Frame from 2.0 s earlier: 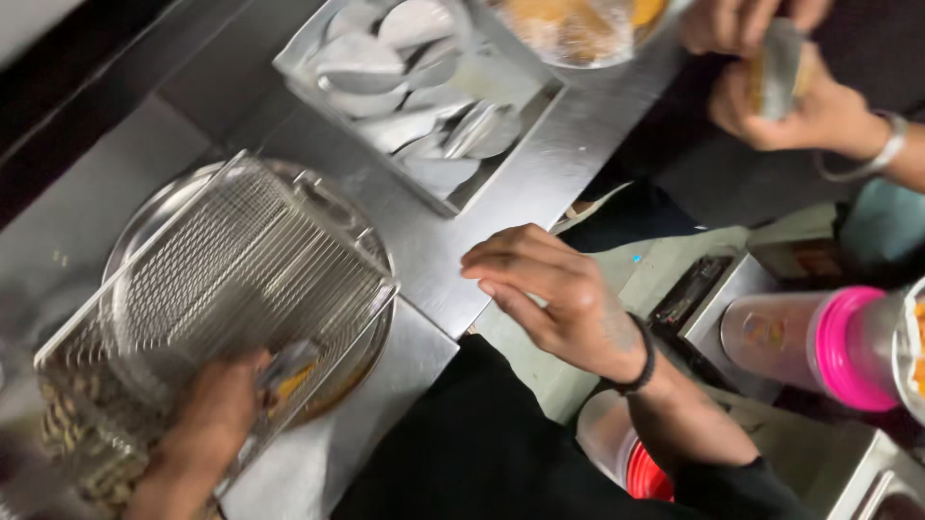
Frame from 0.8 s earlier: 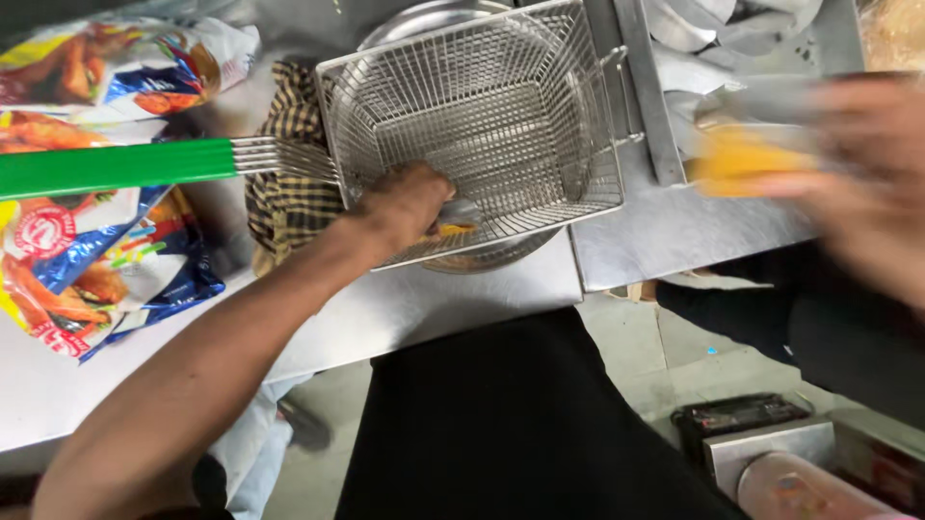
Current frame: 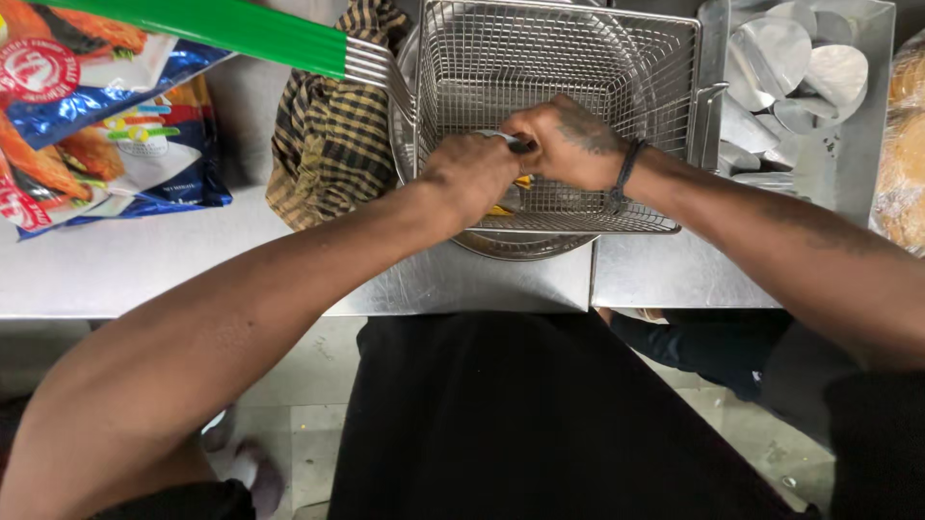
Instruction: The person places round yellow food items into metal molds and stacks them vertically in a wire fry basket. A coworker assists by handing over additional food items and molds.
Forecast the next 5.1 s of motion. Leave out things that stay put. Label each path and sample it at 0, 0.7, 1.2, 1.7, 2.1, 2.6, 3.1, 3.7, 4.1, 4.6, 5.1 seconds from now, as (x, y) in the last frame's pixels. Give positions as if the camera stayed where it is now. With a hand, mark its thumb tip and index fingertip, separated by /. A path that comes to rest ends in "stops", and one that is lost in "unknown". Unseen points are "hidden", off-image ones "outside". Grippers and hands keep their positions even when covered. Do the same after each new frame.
metal mold with yellow tortilla: (509, 150) (509, 153) (498, 171) (502, 165) (504, 160) (524, 162) (529, 161) (526, 165) (525, 165) (528, 162) (519, 161)
left hand: (488, 196)/(501, 168) (468, 186)/(480, 165) (470, 162)/(472, 137) (498, 176)/(496, 145) (502, 176)/(496, 152) (503, 172)/(509, 148) (504, 164)/(508, 140) (503, 173)/(507, 148) (498, 174)/(502, 151) (502, 174)/(506, 151) (499, 173)/(504, 141)
right hand: (508, 174)/(504, 141) (495, 179)/(494, 153) (490, 197)/(502, 161) (489, 198)/(496, 156) (502, 180)/(509, 133) (819, 237)/(831, 229) (650, 269)/(652, 270) (641, 264)/(645, 268) (639, 263)/(642, 267) (871, 338)/(875, 328) outside

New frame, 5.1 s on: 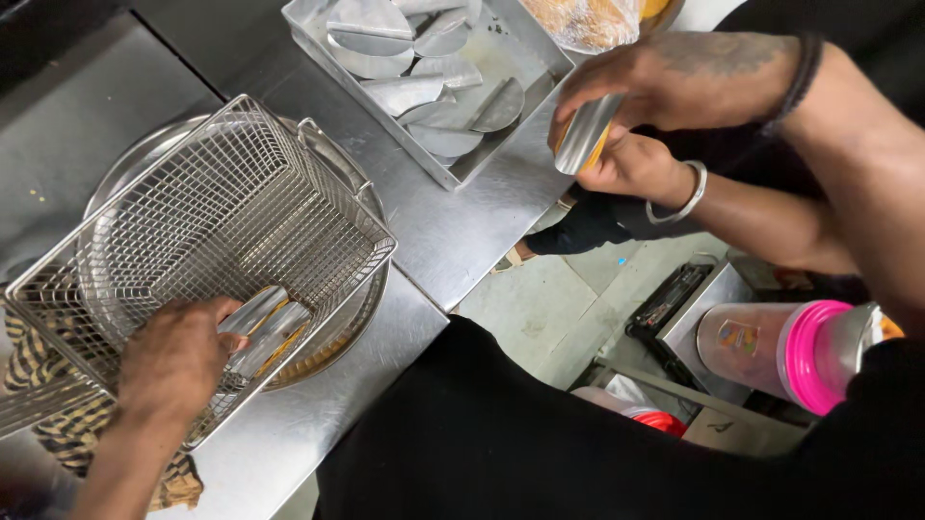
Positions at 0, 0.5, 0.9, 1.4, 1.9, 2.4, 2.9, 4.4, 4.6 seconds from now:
metal mold with yellow tortilla: (587, 133) (697, 98) (629, 131) (169, 283) (180, 299) (174, 307) (206, 316) (223, 298) (225, 296)
left hand: (245, 341)/(233, 307) (240, 340)/(231, 308) (240, 340)/(228, 309) (229, 327)/(233, 321) (202, 324)/(206, 310) (202, 323)/(206, 307) (192, 347)/(180, 281) (229, 347)/(200, 304) (234, 340)/(198, 281)
right hand: (610, 133)/(557, 111) (697, 142)/(772, 51) (621, 180)/(680, 130) (221, 277)/(189, 236) (207, 299)/(173, 280) (205, 305)/(164, 292) (223, 310)/(184, 287) (577, 193)/(574, 164) (541, 235)/(536, 204)

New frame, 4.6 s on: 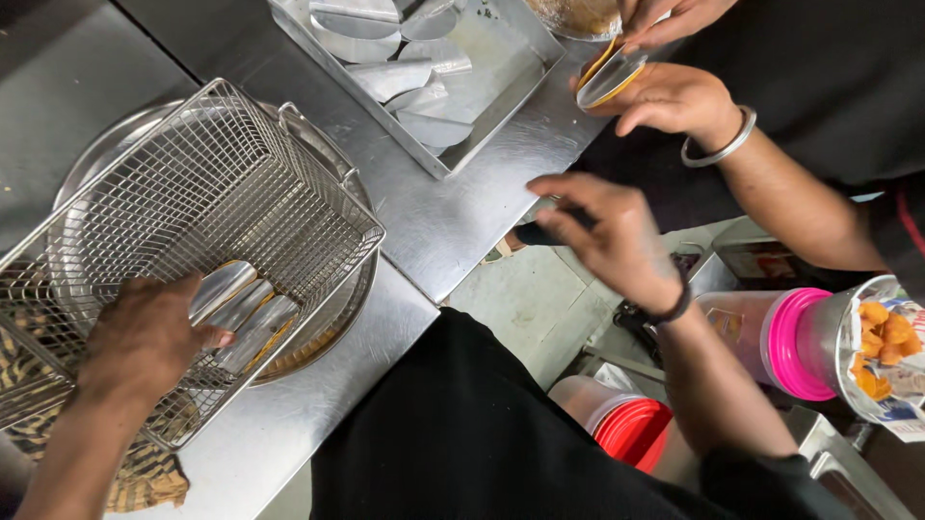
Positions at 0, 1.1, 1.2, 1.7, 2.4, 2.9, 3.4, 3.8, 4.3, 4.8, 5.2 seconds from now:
metal mold with yellow tortilla: (610, 77) (603, 71) (618, 66) (491, 38) (172, 278) (160, 290) (175, 287) (209, 278) (221, 280) (217, 265) (224, 264)
left hand: (231, 334)/(193, 275) (223, 346)/(196, 299) (226, 345)/(205, 308) (228, 350)/(193, 313) (223, 350)/(193, 316) (222, 337)/(192, 296) (206, 318)/(183, 297) (236, 345)/(144, 279) (245, 356)/(168, 296) (241, 348)/(186, 274) (246, 346)/(188, 268)
right hand: (540, 218)/(535, 188) (653, 73)/(611, 39) (628, 69)/(601, 36) (488, 80)/(471, 57) (187, 283)/(152, 254) (184, 287)/(142, 276) (198, 285)/(153, 270) (203, 281)/(157, 265) (219, 296)/(195, 259) (321, 377)/(308, 318) (353, 335)/(337, 288)

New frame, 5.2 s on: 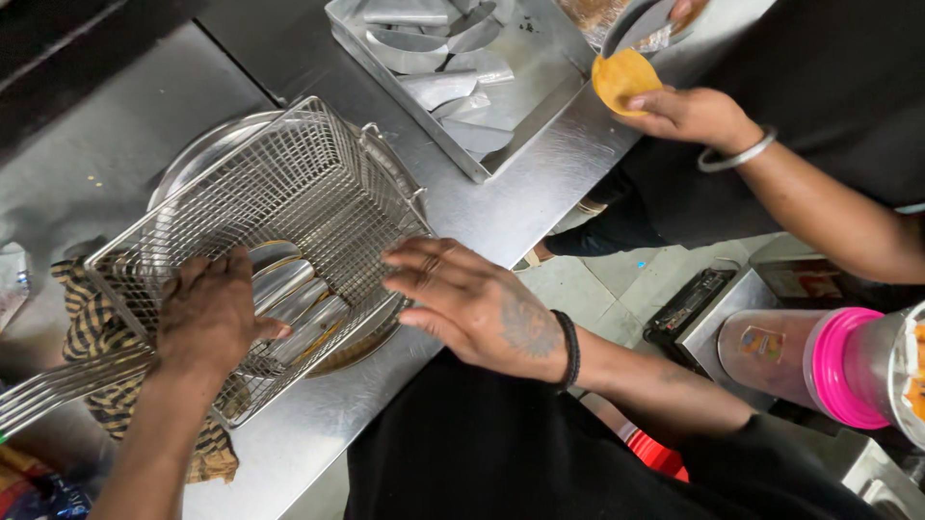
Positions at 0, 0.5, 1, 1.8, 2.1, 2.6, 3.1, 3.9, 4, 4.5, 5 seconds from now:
metal mold with yellow tortilla: (270, 256) (271, 256) (270, 256) (268, 256) (268, 259) (257, 266) (247, 278) hidden hidden hidden hidden
metal mold with yellow tortilla: (627, 79) (627, 79) (627, 79) (627, 79) (653, 66) (650, 104) (447, 180) (185, 277) (184, 274) (183, 286) (191, 280)
left hand: (289, 335)/(238, 259) (288, 339)/(235, 267) (287, 339)/(235, 262) (286, 341)/(232, 258) (287, 343)/(234, 260) (280, 343)/(231, 267) (285, 346)/(232, 271) (273, 331)/(243, 281) (274, 333)/(235, 276) (255, 317)/(230, 275) (257, 321)/(218, 263)
right hand: (403, 327)/(389, 282) (436, 291)/(425, 259) (455, 268)/(448, 235) (481, 251)/(468, 218) (697, 81)/(692, 38) (695, 86)/(640, 50) unknown

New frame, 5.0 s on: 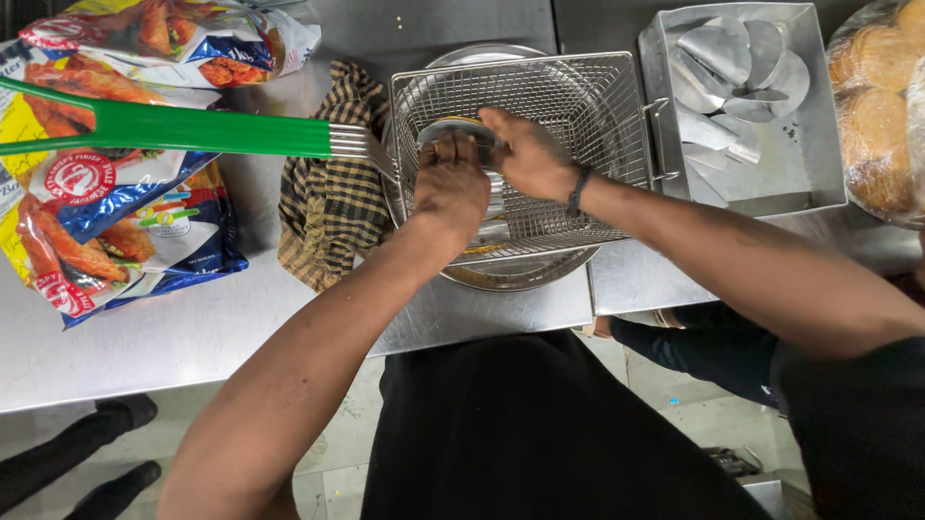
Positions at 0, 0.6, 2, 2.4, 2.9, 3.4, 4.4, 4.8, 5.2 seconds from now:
metal mold with yellow tortilla: hidden (914, 250) (914, 250) (914, 250) (879, 255) (904, 248) (565, 198) (563, 223) (560, 234)
left hand: (456, 199)/(465, 138) (472, 227)/(472, 133) (568, 276)/(573, 242) (596, 276)/(611, 245) (593, 268)/(609, 239) (625, 268)/(644, 233) (562, 212)/(567, 171) (555, 232)/(557, 214) (549, 238)/(557, 214)
right hand: (488, 146)/(472, 102) (674, 223)/(665, 198) (695, 298)/(694, 278) outside outside/(924, 221) outside/(905, 223) (579, 205)/(583, 165) (650, 209)/(665, 169) (641, 275)/(648, 258)

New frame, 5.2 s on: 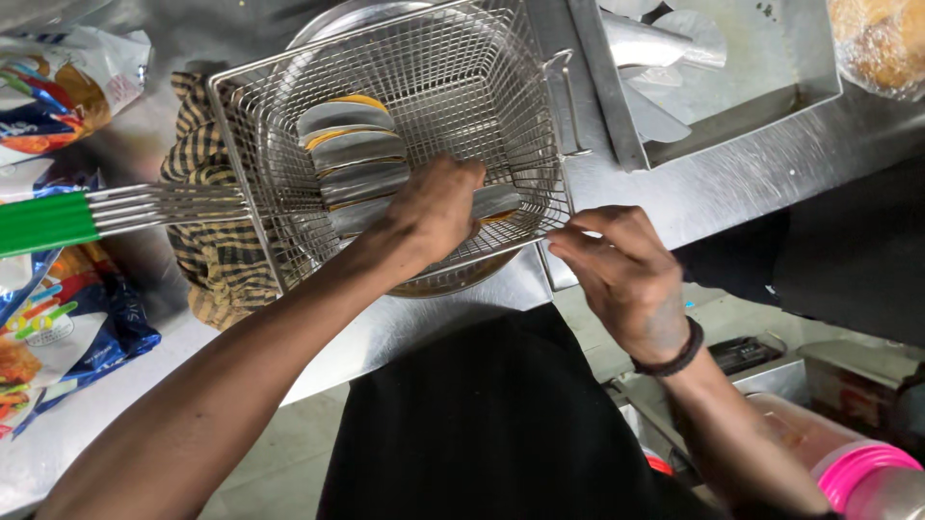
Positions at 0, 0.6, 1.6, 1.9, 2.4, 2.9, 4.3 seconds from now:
left hand: (469, 218)/(473, 188) (474, 222)/(475, 200) (471, 219)/(475, 203) (473, 220)/(474, 201) (478, 225)/(476, 201) (471, 219)/(475, 204) (474, 217)/(481, 211)

